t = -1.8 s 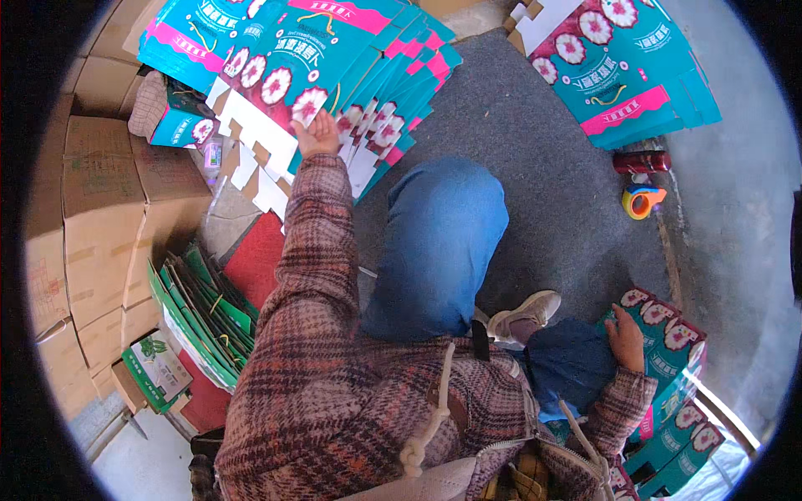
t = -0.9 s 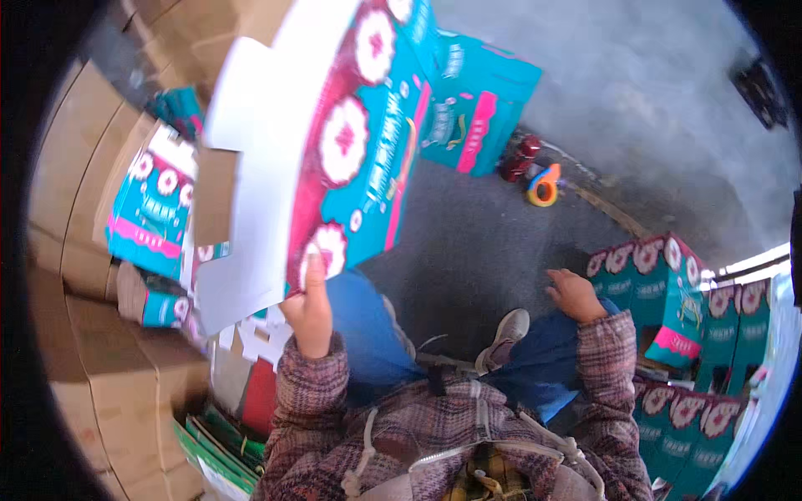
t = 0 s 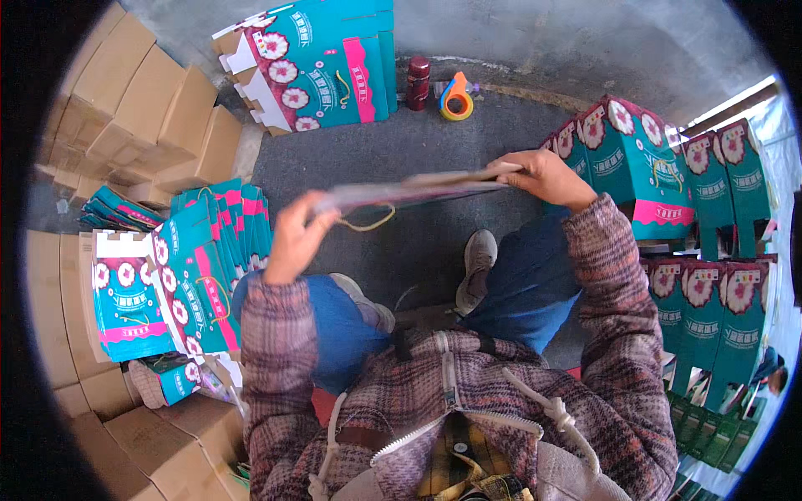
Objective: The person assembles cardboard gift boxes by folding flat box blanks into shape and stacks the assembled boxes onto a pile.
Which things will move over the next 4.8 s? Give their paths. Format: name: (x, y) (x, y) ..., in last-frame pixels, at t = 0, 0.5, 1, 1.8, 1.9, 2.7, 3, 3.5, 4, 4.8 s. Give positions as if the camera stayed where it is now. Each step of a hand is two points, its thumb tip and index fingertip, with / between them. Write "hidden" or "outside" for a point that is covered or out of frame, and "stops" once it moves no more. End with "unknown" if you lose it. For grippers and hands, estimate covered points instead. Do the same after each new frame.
teal and pink cardboard gift box: (407, 194) (408, 211) (435, 178) (440, 193) (436, 191) (437, 184) (431, 186) (394, 195) (399, 197) (396, 216)
left hand: (333, 206)/(330, 194) (429, 227)/(389, 179) (383, 255)/(383, 214) (433, 277)/(427, 230) (434, 275)/(428, 230) (451, 260)/(451, 231) (466, 263)/(456, 237) (361, 243)/(353, 224) (403, 253)/(382, 226) (311, 240)/(330, 234)
right hand: (504, 170)/(498, 153) (414, 161)/(423, 170) (479, 124)/(486, 131) (454, 82)/(457, 77) (451, 84)/(454, 79) (451, 131)/(455, 123) (452, 128)/(459, 121) (465, 119)/(471, 144) (452, 205)/(434, 179) (450, 125)/(441, 149)

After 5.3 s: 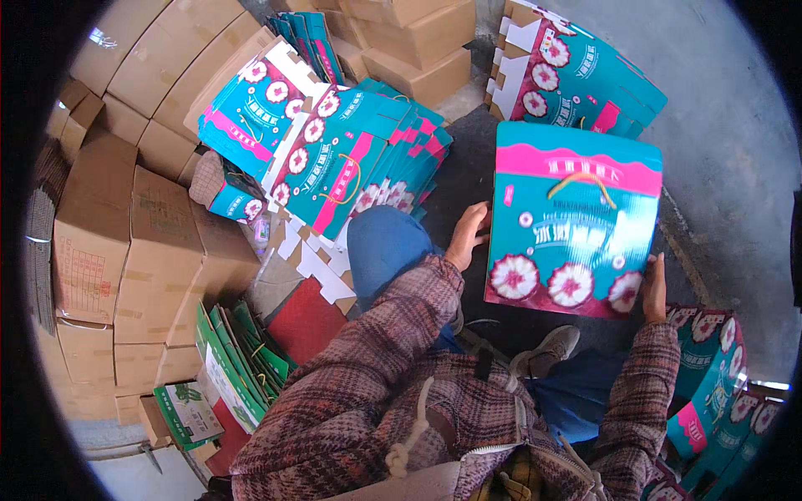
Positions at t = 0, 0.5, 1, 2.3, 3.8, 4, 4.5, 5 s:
teal and pink cardboard gift box: (573, 223) (577, 245) (566, 265) (561, 262) (563, 264) (568, 265) (565, 267) (566, 260)
left hand: (485, 206)/(495, 202) (490, 235)/(494, 234) (524, 275)/(521, 258) (504, 234)/(511, 253) (522, 268)/(511, 260) (535, 270)/(519, 252) (527, 269)/(527, 235) (519, 268)/(516, 258)
right hand: (660, 251)/(640, 246) (643, 269)/(634, 261) (616, 264)/(623, 252) (607, 248)/(607, 262) (604, 267)/(622, 256) (647, 242)/(664, 236) (606, 294)/(619, 266) (609, 263)/(631, 259)

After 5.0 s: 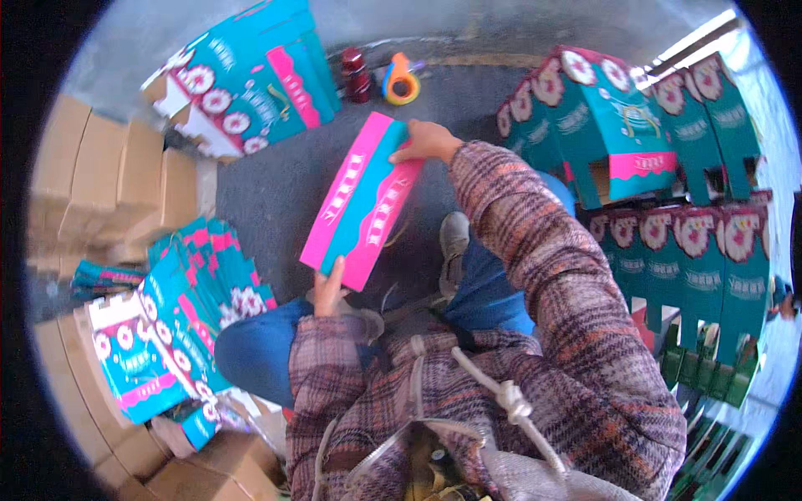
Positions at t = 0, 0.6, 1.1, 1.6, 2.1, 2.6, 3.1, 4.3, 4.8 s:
teal and pink cardboard gift box: (363, 203) (628, 97) (635, 96) (630, 89) stops
teal and pink cardboard gift box: (182, 332) (182, 332) (182, 332) (182, 332) (182, 332) (193, 352) (166, 329) (337, 162) (297, 180)
left hand: (340, 255)/(336, 246) (594, 158)/(581, 99) (620, 173)/(625, 127) (343, 278)/(327, 256) (237, 348)/(235, 347) (245, 382)/(248, 386) (183, 350)/(183, 343) (313, 254)/(296, 236) (167, 243)/(183, 221)
right hand: (394, 160)/(415, 128) (676, 166)/(691, 153) (663, 179)/(670, 172) (584, 204)/(580, 197) (435, 193)/(428, 185) (409, 206)/(405, 197) (401, 206)/(398, 198) (390, 136)/(385, 135) (464, 82)/(442, 81)

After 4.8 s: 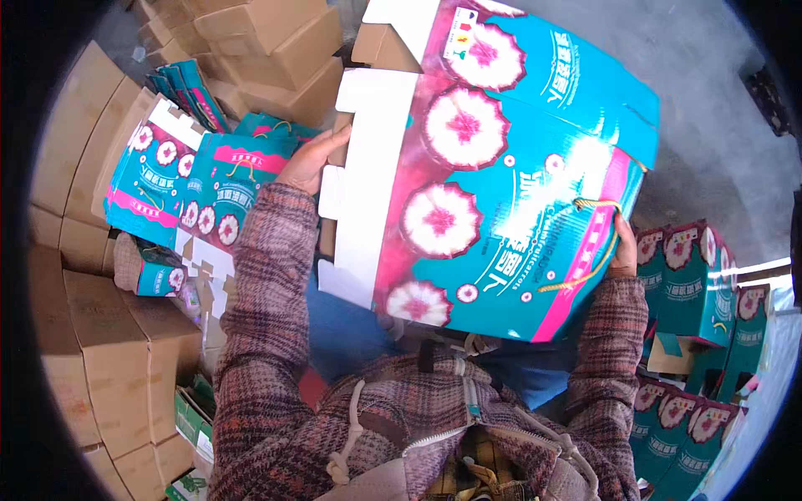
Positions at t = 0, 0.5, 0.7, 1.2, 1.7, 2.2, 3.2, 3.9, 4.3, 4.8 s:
teal and pink cardboard gift box: (489, 182) (442, 212) (463, 166) (510, 234) (541, 198) (496, 246) (476, 222) (512, 213) stops
left hand: (348, 121)/(368, 121) (376, 141)/(391, 128) (429, 121)/(442, 121) (492, 219)/(488, 200) (514, 253)/(516, 221) (475, 207)/(493, 204) (494, 243)/(471, 199) (453, 254)/(468, 222) (462, 278)/(485, 233) (477, 279)/(492, 235)
right hand: (618, 210)/(602, 197) (545, 190)/(534, 186) (573, 157)/(527, 155) (521, 204)/(508, 204) (523, 210)/(515, 207) (546, 230)/(543, 227) (494, 200)/(487, 213) (554, 181)/(554, 175) (564, 159)/(570, 139) (548, 153)/(556, 151)

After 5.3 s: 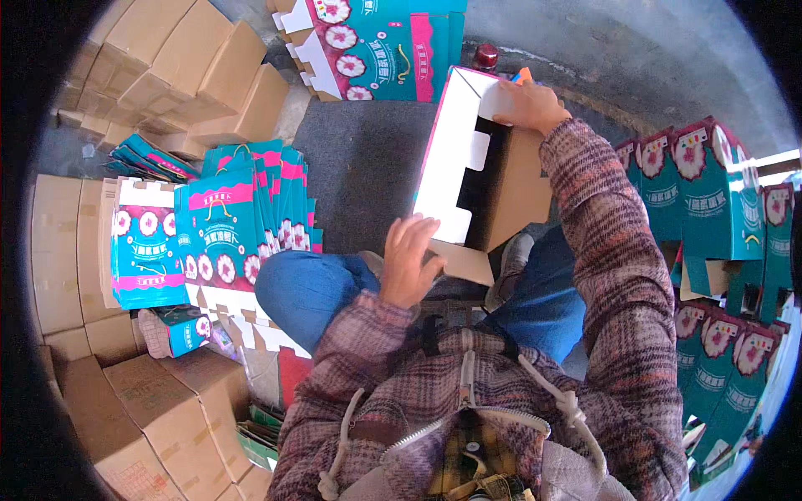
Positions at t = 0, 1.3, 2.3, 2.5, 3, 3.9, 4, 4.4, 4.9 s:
teal and pink cardboard gift box: (482, 169) (467, 205) (476, 208) (472, 213) (434, 155) (470, 188) (468, 187) (475, 189) (476, 196)
left hand: (448, 257)/(438, 223) (444, 248)/(418, 220) (378, 225)/(392, 223) (380, 222)/(405, 221) (343, 218)/(357, 200) (417, 226)/(399, 203) (426, 224)/(408, 202) (438, 220)/(414, 206) (397, 223)/(403, 217)
right hand: (499, 111)/(507, 89) (533, 179)/(536, 157) (553, 130)/(553, 131) (536, 125)/(533, 152) (553, 118)/(536, 128) (534, 149)/(538, 138) (519, 154)/(522, 139) (535, 114)/(537, 134) (530, 168)/(534, 141)

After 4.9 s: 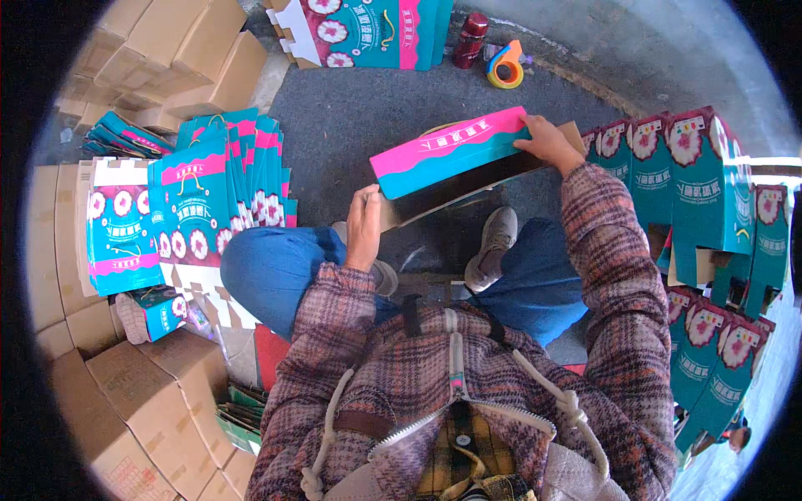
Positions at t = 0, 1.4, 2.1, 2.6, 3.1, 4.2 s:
teal and pink cardboard gift box: (457, 165) (458, 162) (747, 179) (746, 174) (744, 178) (752, 187)
left hand: (373, 192)/(379, 187) (401, 190)/(395, 189) (677, 186)/(681, 137) (721, 250)/(745, 213) (698, 258)/(723, 215) (246, 220)/(255, 211)
right hand: (515, 139)/(521, 112) (505, 150)/(524, 134) (763, 266)/(770, 262) (753, 277)/(751, 260) (726, 289)/(722, 273) (514, 189)/(509, 171)

